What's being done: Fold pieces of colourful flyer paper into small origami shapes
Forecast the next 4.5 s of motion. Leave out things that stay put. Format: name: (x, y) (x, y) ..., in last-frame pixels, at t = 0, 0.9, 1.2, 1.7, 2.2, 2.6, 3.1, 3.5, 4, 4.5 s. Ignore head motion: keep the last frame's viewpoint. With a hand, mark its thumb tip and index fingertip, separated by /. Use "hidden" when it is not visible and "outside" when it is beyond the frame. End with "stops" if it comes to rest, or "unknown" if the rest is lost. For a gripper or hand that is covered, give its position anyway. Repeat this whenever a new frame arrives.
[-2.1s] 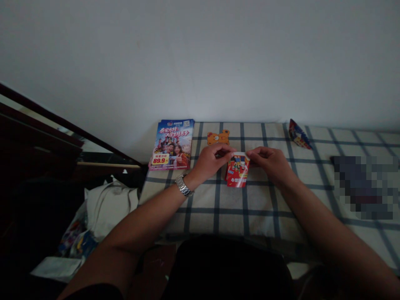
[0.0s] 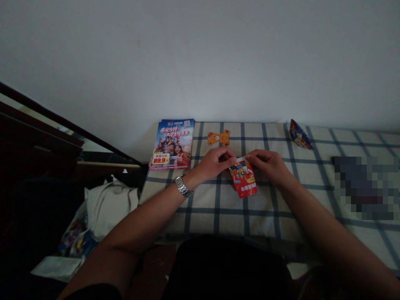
red folded flyer paper: (242, 176) (244, 173) (246, 166) (244, 173) (244, 173) (243, 176) (242, 174) (240, 172) (239, 169) (236, 164)
left hand: (240, 160)/(234, 163) (238, 157)/(233, 160) (238, 157)/(233, 159) (239, 159)/(235, 162) (237, 158)/(233, 161) (238, 159)/(235, 163) (238, 157)/(234, 161) (236, 155)/(232, 159) (234, 153)/(230, 156) (230, 148)/(228, 153)
right hand: (245, 157)/(244, 162) (245, 157)/(243, 161) (249, 150)/(247, 155) (244, 157)/(243, 164) (244, 158)/(242, 165) (241, 161)/(240, 169) (241, 161)/(243, 171) (242, 163)/(240, 170) (243, 161)/(242, 169) (246, 159)/(248, 169)

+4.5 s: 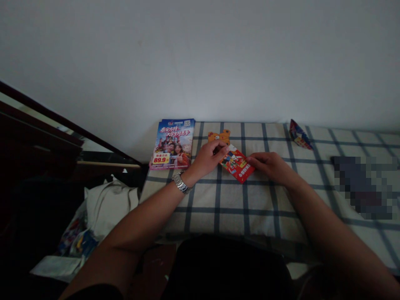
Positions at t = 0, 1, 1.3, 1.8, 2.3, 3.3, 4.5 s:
red folded flyer paper: (236, 163) (235, 159) (233, 158) (232, 154) (236, 161) stops
left hand: (230, 148)/(228, 152) (226, 146)/(224, 149) (223, 145)/(222, 143) (223, 140)/(224, 147) (231, 152)/(233, 150) (229, 148)/(230, 146) (227, 149)/(231, 148)
right hand: (246, 159)/(248, 169) (249, 154)/(245, 158) (240, 179)/(236, 154) (247, 160)/(239, 156) (244, 158)/(241, 158) (248, 154)/(246, 151) (247, 154)/(246, 151)

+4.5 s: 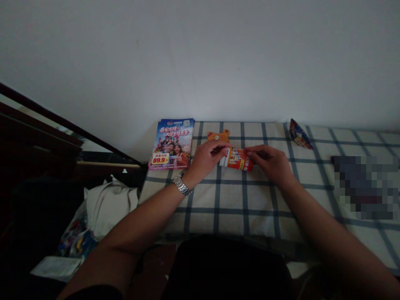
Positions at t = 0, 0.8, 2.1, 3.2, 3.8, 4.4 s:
left hand: (227, 149)/(231, 147) (229, 150)/(230, 150) (233, 155)/(231, 155) (234, 154)/(230, 153) stops
right hand: (247, 154)/(246, 151) (245, 155)/(244, 153) (243, 160)/(242, 163) (246, 156)/(248, 161) stops

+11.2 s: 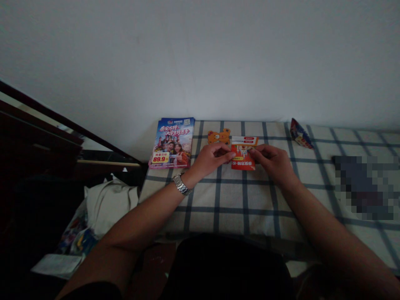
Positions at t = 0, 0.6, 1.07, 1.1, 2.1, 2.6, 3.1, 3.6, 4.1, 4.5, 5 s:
left hand: (237, 155)/(232, 156) (238, 155)/(230, 158) (237, 155)/(231, 156) (237, 155)/(231, 156) (237, 155)/(231, 159) (237, 160)/(232, 160) (237, 161)/(231, 162) (237, 160)/(233, 161) (236, 162)/(233, 162) (240, 163)/(232, 166) (239, 161)/(234, 161)

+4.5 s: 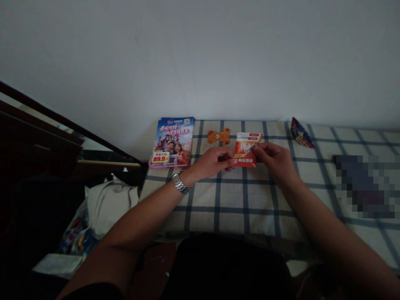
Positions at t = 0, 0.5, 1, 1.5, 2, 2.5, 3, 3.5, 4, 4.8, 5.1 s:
red folded flyer paper: (247, 150) (248, 147) (247, 147) (243, 149) (242, 162) (240, 172) (240, 172) (238, 170) (231, 170) (232, 163) (232, 158)
left hand: (240, 162)/(232, 165) (239, 160)/(234, 160) (237, 158)/(230, 161) (231, 147)/(229, 150) (234, 156)/(231, 159) (234, 164)/(233, 167) (235, 162)/(236, 164) (235, 162)/(235, 163) (230, 161)/(230, 162) (238, 170)/(242, 158) (237, 170)/(242, 157)
right hand: (252, 148)/(252, 152) (253, 146)/(254, 150) (253, 147)/(253, 150) (246, 155)/(243, 154) (246, 156)/(244, 153) (240, 163)/(241, 164) (240, 162)/(241, 164) (240, 162)/(241, 164) (241, 163)/(239, 164) (244, 158)/(241, 160) (244, 160)/(240, 161)

